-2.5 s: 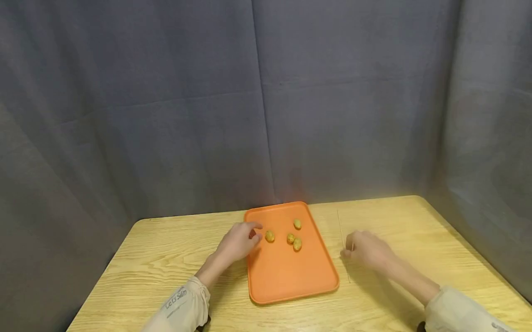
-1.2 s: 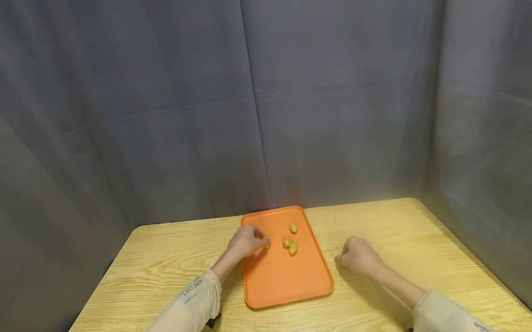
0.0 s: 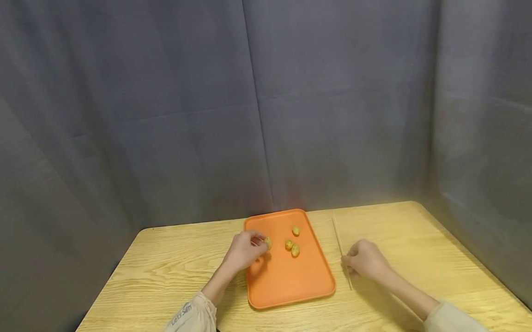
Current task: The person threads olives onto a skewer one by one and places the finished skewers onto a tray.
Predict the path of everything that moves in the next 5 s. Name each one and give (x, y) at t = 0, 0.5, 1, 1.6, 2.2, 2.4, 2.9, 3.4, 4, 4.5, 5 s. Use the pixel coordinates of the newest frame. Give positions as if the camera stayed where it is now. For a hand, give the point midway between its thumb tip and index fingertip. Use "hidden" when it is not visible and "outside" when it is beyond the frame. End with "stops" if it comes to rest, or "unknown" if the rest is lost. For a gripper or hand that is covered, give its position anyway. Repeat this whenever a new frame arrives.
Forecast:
thin wooden skewer: (341, 251) (335, 242) (307, 243) (290, 248) (294, 249) (293, 249) (293, 250) (292, 252) (290, 254) (286, 255) (283, 251)
green olive: (267, 243) (269, 244) (267, 240) (261, 233) (247, 223) (245, 225) (245, 225) (250, 229) (255, 234) (260, 237) (270, 242)
left hand: (269, 237) (270, 238) (266, 234) (260, 227) (250, 217) (248, 219) (247, 223) (252, 230) (258, 235) (263, 237) (272, 243)
right hand: (342, 259) (338, 256) (316, 261) (314, 265) (321, 264) (321, 265) (321, 265) (321, 269) (318, 270) (312, 271) (307, 265)

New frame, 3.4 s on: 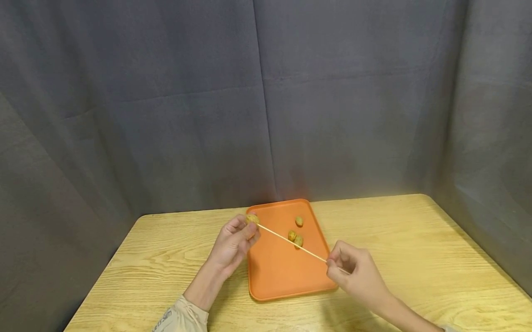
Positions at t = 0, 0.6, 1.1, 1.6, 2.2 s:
thin wooden skewer: (296, 245) (294, 247) (290, 248) (287, 244) (268, 230)
green olive: (253, 220) (258, 226) (263, 229) (273, 234) (274, 235)
left hand: (254, 221) (260, 227) (266, 229) (275, 235) (276, 234)
right hand: (326, 263) (323, 265) (316, 265) (312, 259) (291, 246)

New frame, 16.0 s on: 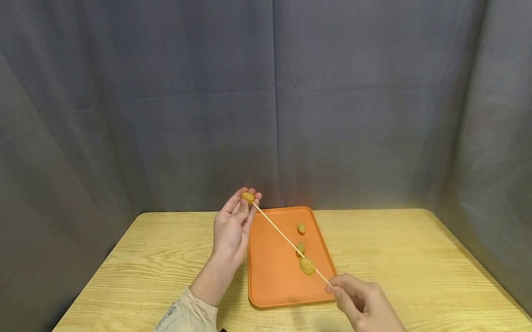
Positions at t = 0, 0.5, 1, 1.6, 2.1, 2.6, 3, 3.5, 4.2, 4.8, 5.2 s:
thin wooden skewer: (296, 249) (293, 255) (292, 257) (291, 258) (294, 256) (299, 252) (302, 251) (305, 253) (303, 245) (300, 243) (300, 238)
green olive: (307, 266) (303, 271) (302, 274) (302, 275) (304, 272) (310, 271) (315, 268) (319, 271) (317, 269) (314, 268) (311, 262)
green olive: (248, 196) (249, 200) (253, 202) (255, 202) (256, 203) (262, 200) (263, 202) (264, 205) (276, 210) (286, 219) (295, 225)
left hand: (249, 192) (250, 196) (255, 197) (258, 198) (257, 198) (262, 193) (263, 196) (265, 199) (277, 206) (289, 213) (297, 220)

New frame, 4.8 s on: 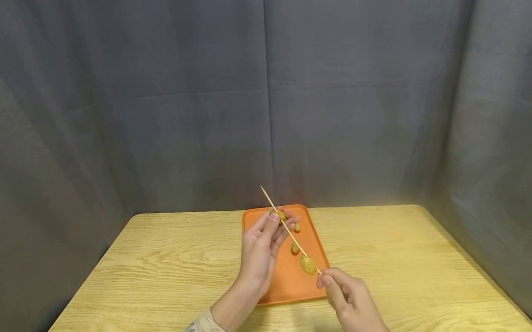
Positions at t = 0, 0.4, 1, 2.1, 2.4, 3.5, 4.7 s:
thin wooden skewer: (295, 241) (295, 236) (300, 231) (340, 202) (340, 202) (336, 203) (319, 215)
green olive: (308, 265) (306, 260) (311, 253) (349, 221) (348, 221) (346, 222) (331, 233)
green olive: (281, 217) (289, 223) (301, 231) (339, 205) (339, 205) (337, 205) (319, 215)
green olive: (295, 247) (295, 247) (295, 247) (295, 247) (296, 247) (299, 240) (274, 225)
left hand: (283, 211) (292, 217) (303, 225) (297, 235) (297, 240) (297, 235) (270, 219)
right hand: (317, 275) (314, 272) (319, 266) (353, 232) (353, 232) (351, 232) (339, 242)

